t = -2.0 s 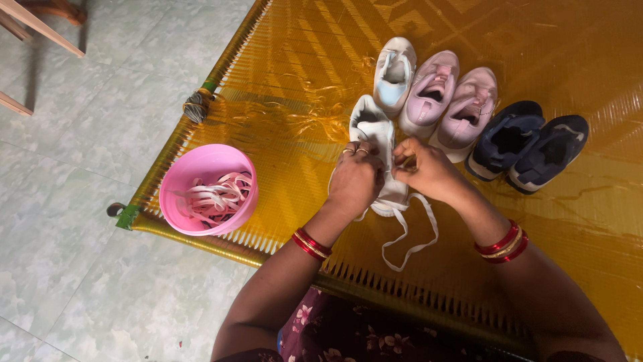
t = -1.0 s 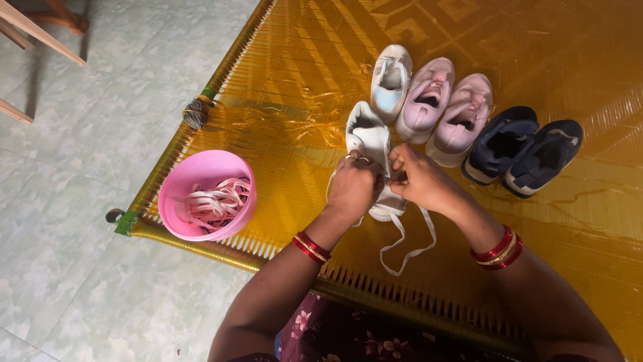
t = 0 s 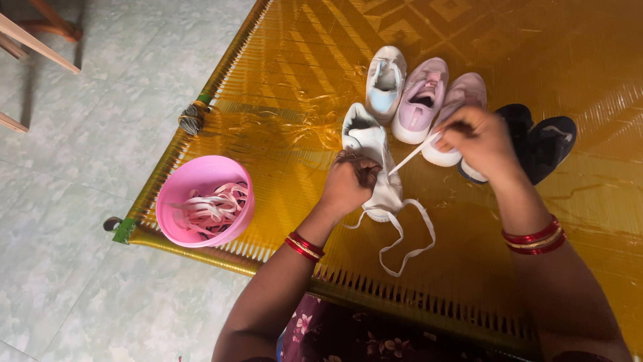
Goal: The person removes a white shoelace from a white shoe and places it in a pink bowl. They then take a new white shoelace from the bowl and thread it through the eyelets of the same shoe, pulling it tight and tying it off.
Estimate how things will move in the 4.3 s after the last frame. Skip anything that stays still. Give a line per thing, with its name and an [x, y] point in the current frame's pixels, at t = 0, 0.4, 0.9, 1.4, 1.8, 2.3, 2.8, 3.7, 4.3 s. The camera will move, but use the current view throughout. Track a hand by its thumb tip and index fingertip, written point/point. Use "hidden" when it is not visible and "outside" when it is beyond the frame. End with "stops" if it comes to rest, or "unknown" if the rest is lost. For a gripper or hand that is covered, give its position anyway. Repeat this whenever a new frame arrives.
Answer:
white shoelace: [410, 206] [410, 214] [409, 215] [397, 196] [391, 193] [396, 203] [395, 173] [375, 170] [399, 175]
left hand: [375, 173]/[377, 171] [378, 173]/[380, 168] [375, 178]/[387, 165] [378, 174]/[384, 167] [375, 176]/[383, 168] [377, 207]/[377, 198] [354, 163]/[350, 162] [329, 148]/[330, 159] [367, 170]/[370, 174]
right hand: [443, 133]/[442, 130] [420, 159]/[417, 148] [393, 177]/[394, 172] [452, 150]/[442, 142] [417, 162]/[414, 160] [399, 174]/[396, 168] [436, 160]/[428, 157] [424, 179]/[413, 181] [412, 168]/[402, 162]

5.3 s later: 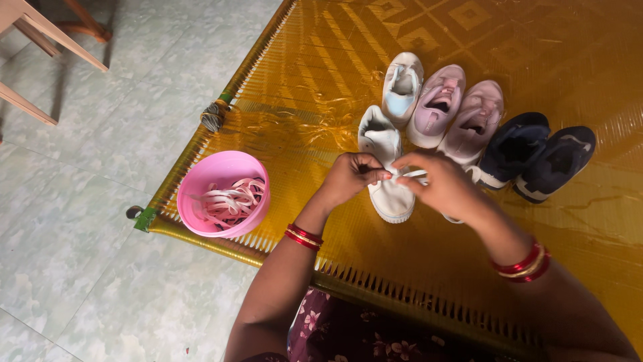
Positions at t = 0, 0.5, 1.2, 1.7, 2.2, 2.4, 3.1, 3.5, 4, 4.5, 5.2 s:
white shoelace: [407, 176] [394, 172] [389, 179] [452, 184] [459, 183] [462, 184] [456, 188] [396, 178] [405, 171] [361, 160] [369, 165]
left hand: [388, 175]/[383, 178] [381, 167]/[385, 166] [363, 175]/[380, 169] [370, 176]/[381, 169] [370, 181]/[368, 173] [376, 187]/[373, 179] [360, 156]/[357, 153] [369, 156]/[369, 146] [387, 172]/[387, 174] [321, 123]/[329, 125] [374, 163]/[377, 163]
right hand: [401, 179]/[399, 167] [394, 178]/[393, 167] [392, 183]/[392, 177] [389, 182]/[388, 177] [388, 180]/[389, 173] [389, 181]/[391, 174] [381, 184]/[382, 173] [383, 175]/[388, 169] [441, 132]/[441, 129] [379, 185]/[379, 173] [405, 169]/[405, 154]

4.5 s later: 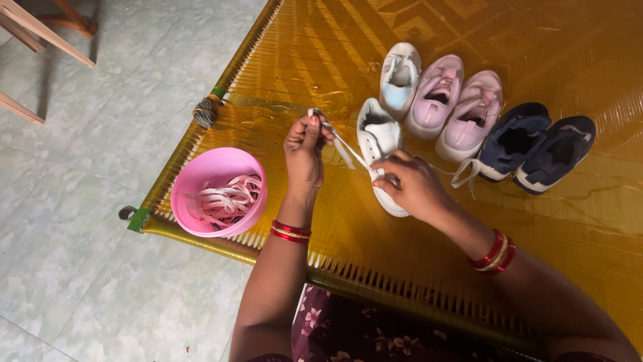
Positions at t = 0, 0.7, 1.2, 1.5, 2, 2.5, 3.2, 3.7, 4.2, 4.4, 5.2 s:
white shoelace: [357, 157] [364, 161] [388, 170] [390, 170] [391, 169] [394, 169] [394, 170] [396, 172] [395, 173] [402, 176] [397, 171]
left hand: [315, 120]/[323, 121] [370, 159]/[373, 159] [350, 155]/[347, 167] [344, 156]/[335, 171] [377, 175]/[369, 168] [383, 179]/[373, 174] [382, 181]/[373, 175] [381, 182]/[376, 177] [374, 180]/[372, 173] [392, 181]/[393, 167] [382, 154]/[384, 148]
right hand: [375, 182]/[375, 169] [401, 164]/[401, 150] [430, 164]/[427, 164] [428, 166]/[425, 159] [412, 171]/[414, 166] [415, 164]/[421, 162] [411, 176]/[414, 171] [411, 170]/[415, 168] [413, 176]/[413, 172] [414, 176]/[413, 172] [421, 170]/[420, 167]

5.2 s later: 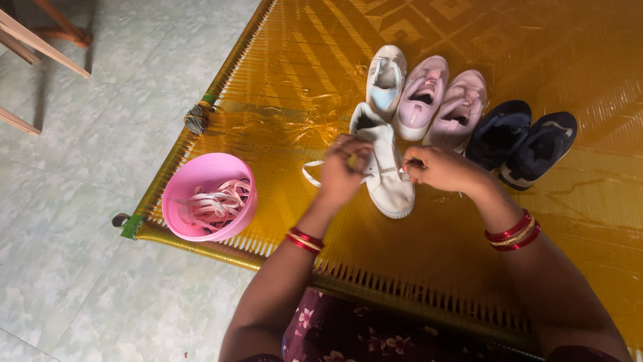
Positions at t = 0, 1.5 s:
white shoelace: [386, 171] [407, 133]
right hand: [409, 169]/[408, 166] [461, 112]/[455, 106]

